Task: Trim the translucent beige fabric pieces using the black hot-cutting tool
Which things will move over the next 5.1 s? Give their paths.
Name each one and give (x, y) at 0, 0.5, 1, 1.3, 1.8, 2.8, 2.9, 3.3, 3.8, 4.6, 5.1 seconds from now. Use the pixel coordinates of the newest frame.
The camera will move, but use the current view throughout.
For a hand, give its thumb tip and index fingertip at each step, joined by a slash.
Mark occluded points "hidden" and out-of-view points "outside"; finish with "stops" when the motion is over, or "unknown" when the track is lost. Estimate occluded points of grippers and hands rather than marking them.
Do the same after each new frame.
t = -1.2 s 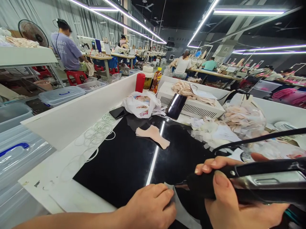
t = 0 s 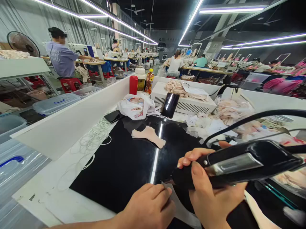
black hot-cutting tool: (232, 165) (288, 215) outside outside outside outside outside (226, 207) (200, 196) (189, 188) (189, 189)
left hand: (172, 205)/(171, 203) (167, 206)/(173, 205) (162, 205)/(173, 203) (168, 209)/(176, 206) outside/(192, 219) (158, 217)/(161, 196) (143, 211)/(149, 193) (140, 209)/(143, 206) (139, 206)/(142, 200) (139, 205)/(143, 197) (131, 194)/(140, 193)
right hand: (190, 158)/(222, 144) (242, 186)/(286, 169) (278, 219)/outside (285, 219)/outside (264, 211)/outside (261, 219)/outside (238, 211)/(276, 182) (189, 193)/(217, 166) (173, 185)/(198, 159) (164, 178)/(188, 156) (164, 179)/(189, 158)

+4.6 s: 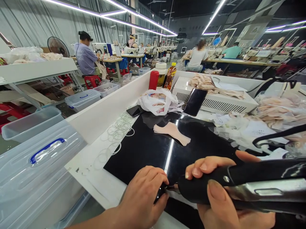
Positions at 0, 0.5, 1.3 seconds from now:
black hot-cutting tool: (241, 185) (242, 186) (247, 195)
left hand: (163, 195)/(168, 188) (156, 183)/(167, 184) (153, 186)/(167, 187)
right hand: (207, 172)/(237, 153) (208, 172)/(239, 155) (209, 176)/(240, 160)

